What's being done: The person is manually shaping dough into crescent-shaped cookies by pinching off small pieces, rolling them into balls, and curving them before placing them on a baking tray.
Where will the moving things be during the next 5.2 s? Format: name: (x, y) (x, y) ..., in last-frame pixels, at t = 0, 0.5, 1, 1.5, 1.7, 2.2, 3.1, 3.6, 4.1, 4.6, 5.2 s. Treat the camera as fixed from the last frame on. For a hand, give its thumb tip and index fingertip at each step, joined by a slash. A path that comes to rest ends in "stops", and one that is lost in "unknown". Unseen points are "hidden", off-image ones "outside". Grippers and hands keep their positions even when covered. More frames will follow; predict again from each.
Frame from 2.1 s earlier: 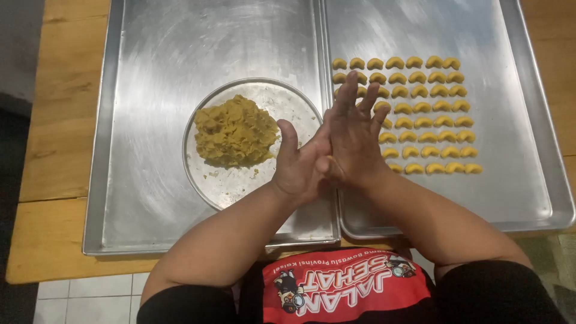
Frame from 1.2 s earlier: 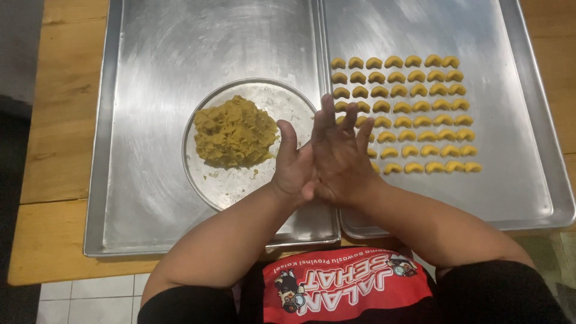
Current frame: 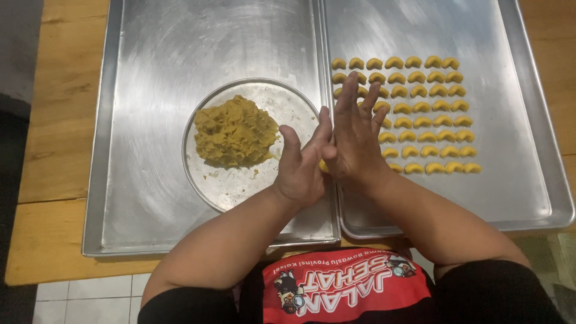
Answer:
yellow dough piece: (323, 166) (325, 167) hidden hidden hidden hidden (324, 168) (322, 164) (317, 157) (332, 165) (363, 195)
left hand: (272, 126)/(343, 107) (281, 130)/(342, 111) (273, 127)/(345, 107) (282, 124)/(353, 110) (291, 128)/(340, 121) (291, 135)/(333, 117) (283, 133)/(351, 105) (276, 123)/(345, 117) (264, 126)/(308, 110) (302, 138)/(336, 112) (317, 148)/(325, 112)
right hand: (322, 158)/(345, 85) (325, 158)/(353, 80) (324, 163)/(349, 83) (323, 168)/(347, 86) (303, 239)/(310, 141) (300, 242)/(307, 148) (318, 184)/(342, 98) (348, 153)/(374, 73) (312, 173)/(313, 152) (334, 166)/(333, 157) (363, 197)/(366, 185)

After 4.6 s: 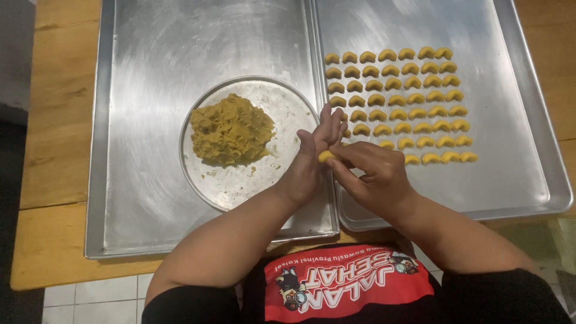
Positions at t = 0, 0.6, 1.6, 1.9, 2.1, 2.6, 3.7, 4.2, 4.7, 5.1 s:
yellow dough piece: (326, 157) (359, 186) (352, 193) stops
yellow dough piece: hidden hidden hidden hidden hidden hidden (284, 141) (279, 143) (240, 130) (244, 133)
left hand: (294, 130)/(329, 104) (310, 140)/(317, 104) (310, 124)/(313, 102) (254, 99)/(276, 84) (224, 101)/(240, 85) (224, 100)/(238, 85) (252, 108)/(292, 102) (255, 103)/(304, 94) (226, 94)/(244, 72) (201, 96)/(257, 77)
right hand: (328, 158)/(326, 149) (359, 188)/(361, 176) (361, 198)/(360, 189) (356, 194)/(357, 176) (318, 170)/(315, 159) (257, 142)/(246, 116) (290, 140)/(285, 128) (309, 122)/(325, 116) (275, 133)/(276, 124) (265, 136)/(271, 134)

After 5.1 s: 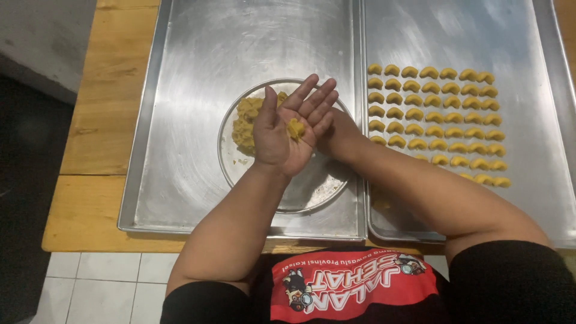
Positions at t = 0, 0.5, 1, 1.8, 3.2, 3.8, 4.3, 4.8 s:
yellow dough piece: (295, 129) (328, 145) (358, 168) hidden hidden hidden hidden hidden
metal baking tray with crescent cookies: (472, 113) (472, 113) (472, 113) (487, 93) (500, 80) stops
left hand: (262, 88)/(315, 77) (303, 105)/(345, 101) (351, 123)/(387, 121) (367, 122)/(361, 113) (362, 104)/(436, 108) (352, 104)/(430, 107) (353, 107)/(431, 108) (366, 107)/(431, 111)
right hand: (307, 135)/(312, 134) (341, 148)/(338, 146) (382, 200)/(397, 179) (382, 146)/(371, 144) (355, 216)/(372, 136) (387, 167)/(411, 88) (395, 157)/(426, 83) (389, 159)/(425, 81)

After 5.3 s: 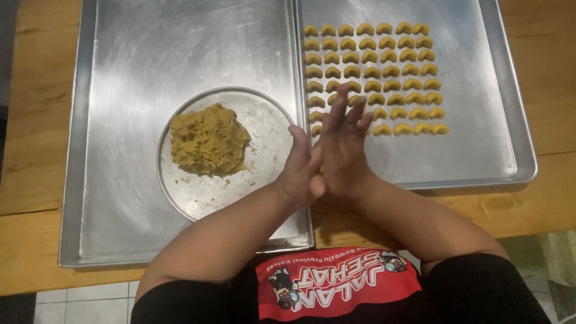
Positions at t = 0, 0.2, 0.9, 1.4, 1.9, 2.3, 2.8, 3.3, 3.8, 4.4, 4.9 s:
yellow dough piece: hidden hidden hidden hidden (322, 163) (310, 152) (316, 149) (318, 145) (324, 178) stops
left hand: (284, 131)/(354, 124) (281, 122)/(353, 109) (282, 132)/(342, 115) (283, 129)/(344, 116) (276, 121)/(355, 122) (260, 118)/(321, 109) (280, 115)/(306, 102) (299, 126)/(314, 104) (294, 110)/(300, 95) (306, 114)/(311, 104) (261, 100)/(280, 83)
right hand: (316, 198)/(338, 100) (306, 217)/(321, 123) (305, 131)/(354, 89) (325, 165)/(353, 83) (333, 165)/(359, 75) (318, 153)/(323, 132) (314, 157)/(307, 144) (323, 148)/(317, 142) (329, 180)/(328, 171) (333, 181)/(326, 173) (337, 171)/(337, 161)

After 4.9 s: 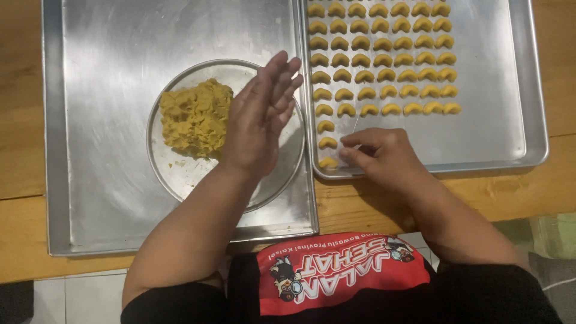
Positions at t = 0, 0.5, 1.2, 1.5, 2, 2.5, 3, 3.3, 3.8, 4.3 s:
yellow dough piece: hidden hidden hidden (261, 102) (254, 136) hidden hidden hidden (239, 137) (209, 124)
left hand: (264, 74)/(284, 54) (174, 85)/(178, 64) (208, 91)/(208, 71) (208, 92)/(214, 73) (241, 97)/(277, 93) (202, 100)/(279, 98) (224, 228)/(204, 142) (214, 102)/(299, 103) (198, 92)/(266, 88) (152, 81)/(223, 67)
right hand: (342, 152)/(342, 142) (274, 151)/(266, 136) (251, 122)/(253, 120) (258, 110)/(259, 104) (261, 142)/(250, 137) (229, 173)/(208, 97) (245, 164)/(256, 88) (236, 162)/(244, 67) (277, 69)/(267, 58) (258, 122)/(261, 120)

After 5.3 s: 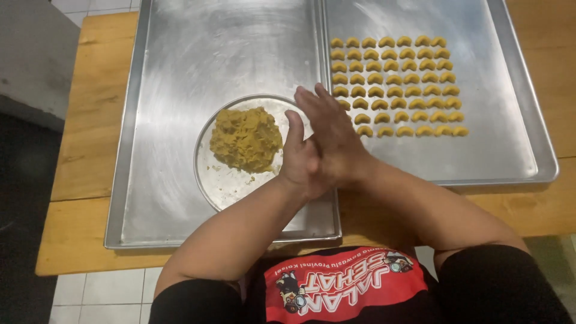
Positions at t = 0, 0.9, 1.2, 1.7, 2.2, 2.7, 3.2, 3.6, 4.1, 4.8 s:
left hand: (287, 109)/(346, 110) (299, 121)/(358, 117) (290, 135)/(363, 109) (309, 133)/(367, 123) (304, 134)/(360, 122) (315, 148)/(353, 100) (298, 125)/(353, 97) (296, 131)/(356, 107) (294, 136)/(348, 108) (299, 132)/(352, 102)
right hand: (311, 174)/(300, 99) (314, 218)/(317, 130) (325, 153)/(357, 86) (333, 173)/(353, 91) (329, 184)/(348, 97) (331, 195)/(348, 101) (325, 200)/(343, 110) (339, 169)/(364, 84) (340, 167)/(364, 85) (323, 202)/(339, 116)

